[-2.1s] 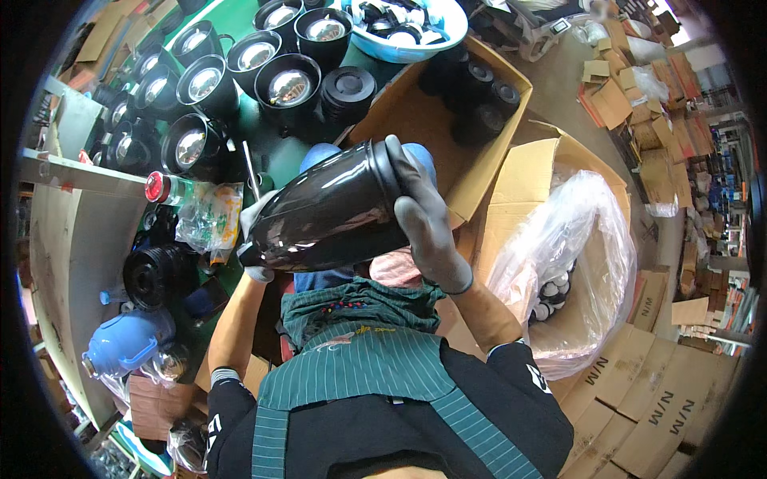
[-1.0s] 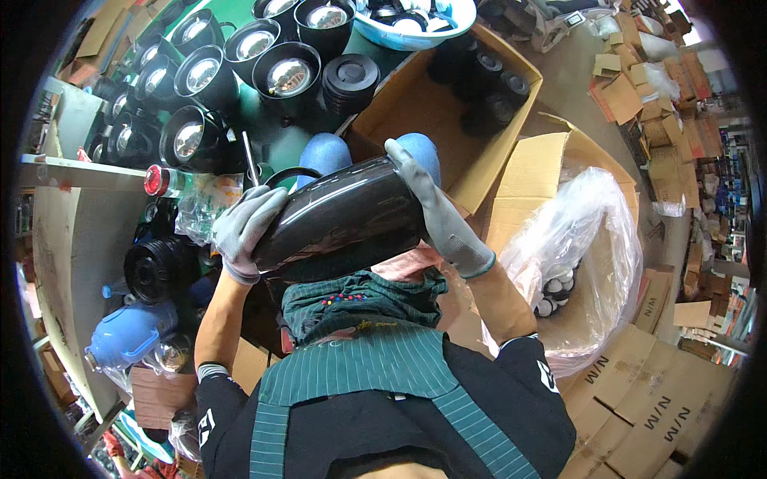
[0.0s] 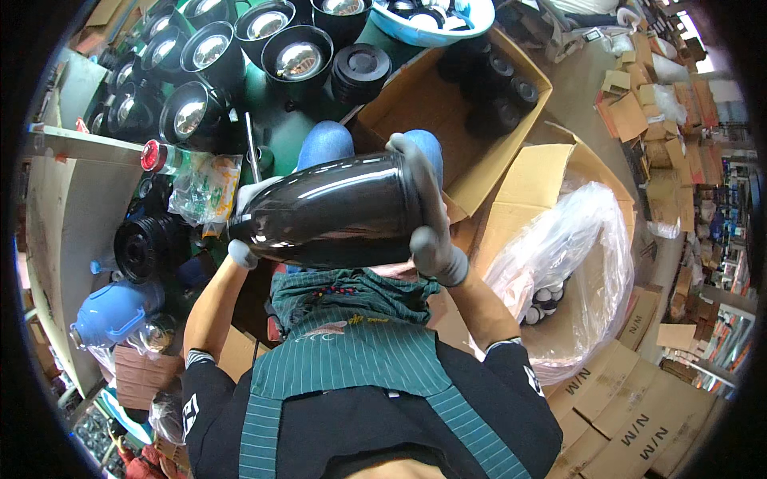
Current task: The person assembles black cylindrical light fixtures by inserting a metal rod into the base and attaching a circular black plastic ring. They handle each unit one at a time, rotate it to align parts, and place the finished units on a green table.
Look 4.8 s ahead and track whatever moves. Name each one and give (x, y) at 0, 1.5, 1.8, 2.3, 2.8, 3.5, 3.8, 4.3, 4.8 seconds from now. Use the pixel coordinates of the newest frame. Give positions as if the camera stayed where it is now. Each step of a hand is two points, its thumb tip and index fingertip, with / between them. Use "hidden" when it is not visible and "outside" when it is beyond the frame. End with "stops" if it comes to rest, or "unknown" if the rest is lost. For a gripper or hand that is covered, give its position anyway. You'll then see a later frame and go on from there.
black plastic thermos jug: (330, 213) (348, 266) stops
metal T-handle wrench: (254, 151) (261, 145) (361, 181) (357, 174) (344, 209) (349, 209) (344, 221) (336, 207) (350, 237)
left hand: (281, 204)/(287, 185) (256, 170)/(249, 150) (334, 197)/(347, 171) (406, 253)/(394, 181) (315, 225)/(316, 189) (353, 177)/(362, 190) (385, 178)/(393, 185) (420, 185)/(428, 196) (293, 175)/(296, 157)
right hand: (412, 244)/(408, 151) (421, 156)/(388, 138) (454, 149)/(406, 137) (337, 161)/(318, 155) (363, 157)/(340, 160) (376, 291)/(406, 279) (357, 331)/(385, 315) (328, 305)/(323, 292) (382, 119)/(321, 123)

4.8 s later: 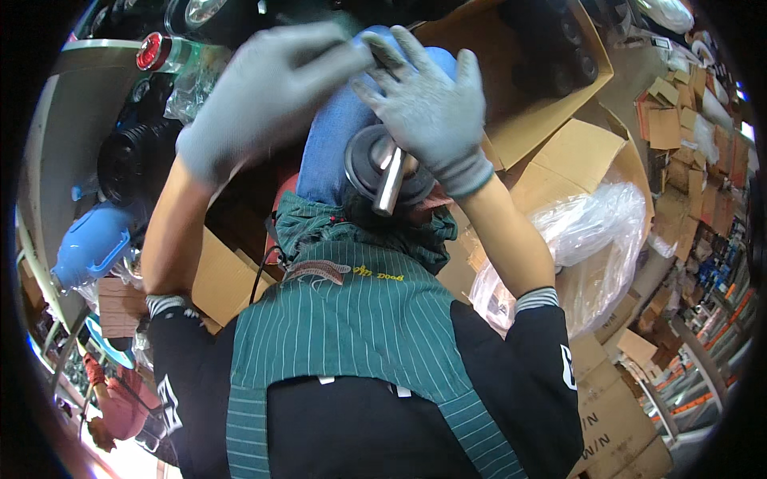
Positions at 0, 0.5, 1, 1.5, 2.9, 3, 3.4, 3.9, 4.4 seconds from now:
black plastic thermos jug: (381, 198) (381, 198) (381, 198) (381, 198) (400, 68) (388, 17) hidden hidden hidden
metal T-handle wrench: (392, 170) (399, 144) (360, 133) (374, 138) (314, 41) stops
left hand: (355, 83)/(360, 61) (397, 141)/(370, 142) (372, 160)/(333, 147) (359, 152)/(353, 114) (317, 127)/(271, 57) (295, 67)/(247, 15) unknown
right hand: (470, 47)/(388, 29) (450, 29)/(384, 4) (371, 113)/(376, 115) (411, 138)/(419, 130) (521, 92)/(485, 74) (524, 29)/(463, 5) (502, 68)/(459, 46) (498, 83)/(457, 59) outside

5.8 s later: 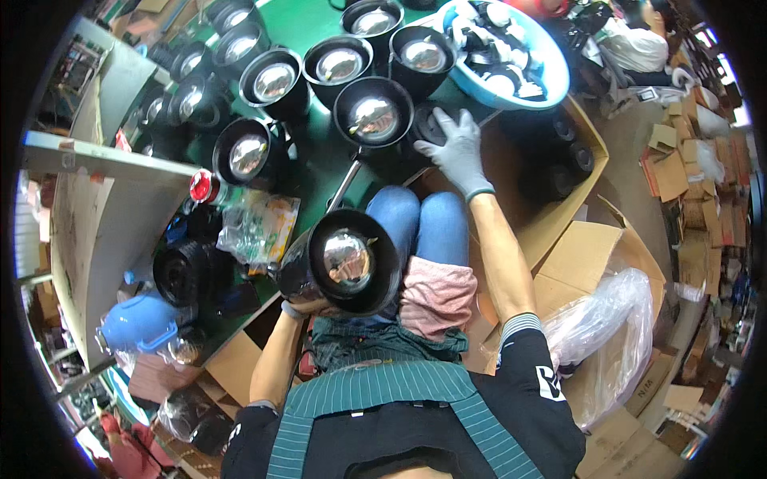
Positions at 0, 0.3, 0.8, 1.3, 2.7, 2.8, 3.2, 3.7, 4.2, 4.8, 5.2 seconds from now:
black plastic thermos jug: (333, 262) (353, 263) (374, 273) (385, 292) (418, 296) (435, 290) (396, 337) stops
metal T-handle wrench: (343, 188) (343, 188) (343, 188) (343, 188) (343, 188) (343, 188) (336, 196) (426, 287) (396, 305) (415, 310) (398, 300)
round black base cap: (434, 126) (411, 258) (445, 285) (452, 289) (480, 276) (470, 262) (400, 323) stops
left hand: (316, 268)/(333, 249) (333, 266)/(349, 244) (340, 282)/(349, 253) (335, 290)/(342, 265) (372, 299)/(372, 274) (380, 315)/(394, 291) (334, 215)/(323, 192) (419, 324)/(412, 266) (424, 233)/(436, 258) (431, 259)/(432, 250) (397, 332)/(367, 317)
right hand: (416, 150)/(440, 110) (402, 322)/(411, 238) (425, 340)/(439, 258) (450, 265)/(424, 239) (487, 255)/(461, 229) (469, 265)/(463, 221) (441, 268)/(429, 232) (454, 228)/(426, 224) (397, 389)/(407, 379) (430, 374)/(429, 372) (417, 215)/(396, 255)

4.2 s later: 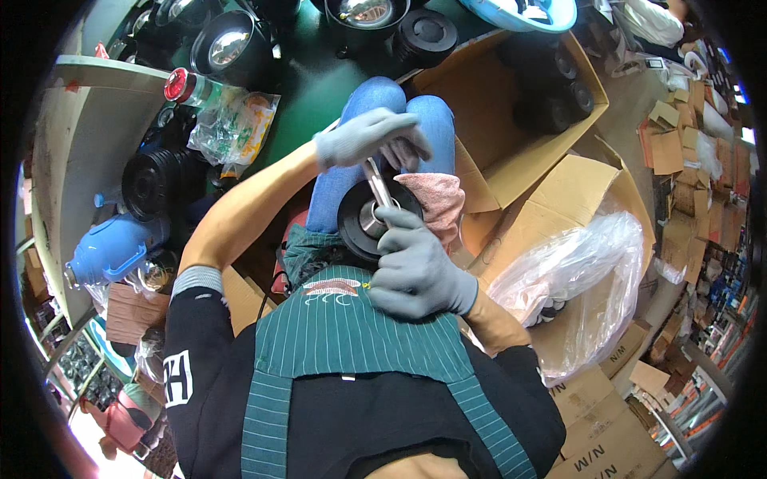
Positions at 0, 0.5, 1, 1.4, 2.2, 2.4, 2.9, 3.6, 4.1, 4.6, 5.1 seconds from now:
black plastic thermos jug: (366, 243) (366, 243) (366, 243) (366, 243) (366, 243) (366, 243) (366, 243) (436, 142) hidden outside outside
metal T-handle wrench: (379, 192) (400, 196) (380, 191) (384, 207) (378, 203) (380, 196) (380, 176) (280, 91) stops
round black base cap: (374, 219) (374, 219) (374, 219) (374, 219) (374, 219) (374, 219) (374, 219) (523, 132) hidden hidden hidden
left hand: (415, 122)/(425, 155) (421, 149)/(422, 143) (378, 233)/(345, 213) (370, 239)/(352, 227) (387, 140)/(369, 176) (405, 142)/(379, 169) (370, 104)/(367, 133) (318, 166)/(292, 118) outside outside outside
right hand: (375, 298)/(386, 287) (415, 276)/(413, 278) (408, 100)/(381, 143) (424, 125)/(399, 168) (404, 282)/(427, 276) (392, 303)/(417, 292) (397, 272)/(420, 204) (524, 180)/(509, 140) (480, 37)/(430, 11) (444, 125)/(414, 114) (429, 115)/(407, 101)

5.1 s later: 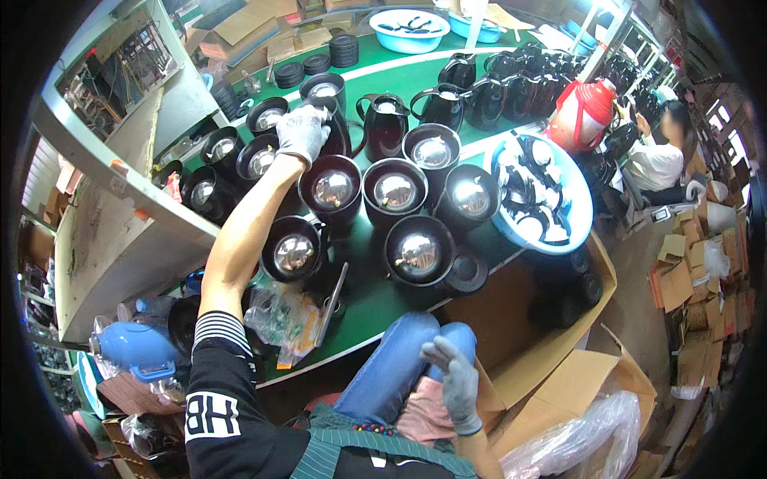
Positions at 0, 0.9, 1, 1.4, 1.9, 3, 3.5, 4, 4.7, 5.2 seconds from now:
black plastic thermos jug: (324, 129) (385, 382) (374, 382) (355, 370) (359, 364) (383, 394) (385, 403) (380, 397) (423, 401) (409, 422)
round black base cap: (467, 271) (467, 271) (467, 271) (467, 271) (446, 327) (450, 390) (458, 405) (451, 410) (487, 393) (420, 403)
left hand: (326, 131)/(327, 117) (311, 362)/(318, 342) (321, 383)/(331, 366) (331, 383)/(345, 356) (337, 376)/(353, 359) (334, 377)/(344, 356) (347, 390)/(352, 366) (340, 368)/(342, 350) (373, 388)/(380, 372) (335, 310)/(327, 281)
right hand: (455, 361)/(438, 339) (401, 449)/(428, 439) (399, 452)/(425, 443) (459, 342)/(456, 327) (427, 372)/(454, 314) (442, 399)/(451, 359) (458, 381)/(445, 364) (452, 423)/(463, 365) (491, 378)/(471, 351) (414, 416)/(422, 377)

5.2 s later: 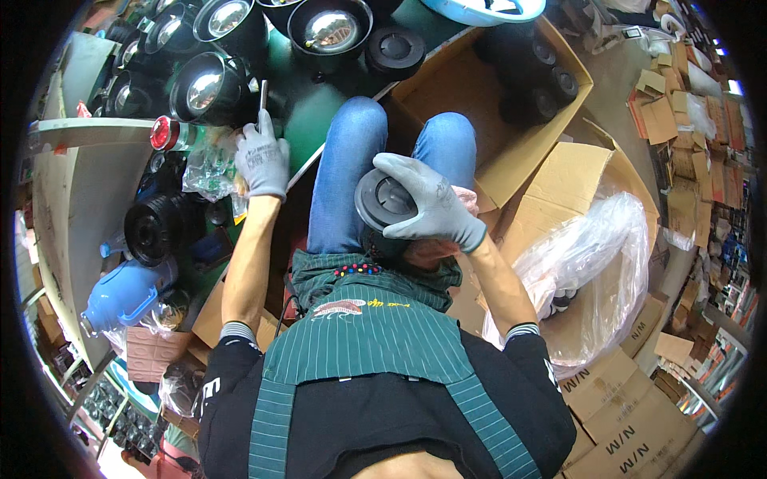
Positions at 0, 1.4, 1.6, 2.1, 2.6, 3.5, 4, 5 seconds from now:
black plastic thermos jug: (385, 230) (378, 255) (378, 255) (378, 255) (378, 255) (378, 255) (378, 255) (406, 192)
metal T-handle wrench: (264, 120) (390, 195) (393, 200) (380, 203) (322, 216) (378, 188) (374, 216) (281, 123)
round black base cap: (388, 199) (380, 227) (380, 227) (380, 227) (380, 227) (380, 227) (380, 227) (475, 167)
left hand: (278, 138)/(259, 110) (360, 199)/(367, 174) (370, 209)/(372, 174) (427, 130)/(436, 165) (453, 118)/(468, 98) (382, 219)/(341, 220) (363, 224)/(333, 217) (303, 157)/(277, 135)
right hand: (388, 219)/(379, 162) (433, 141)/(398, 130) (405, 160)/(389, 149) (405, 315)/(406, 297) (402, 236)/(325, 200) (410, 124)/(390, 112) (434, 155)/(441, 189) (459, 227)/(484, 163)

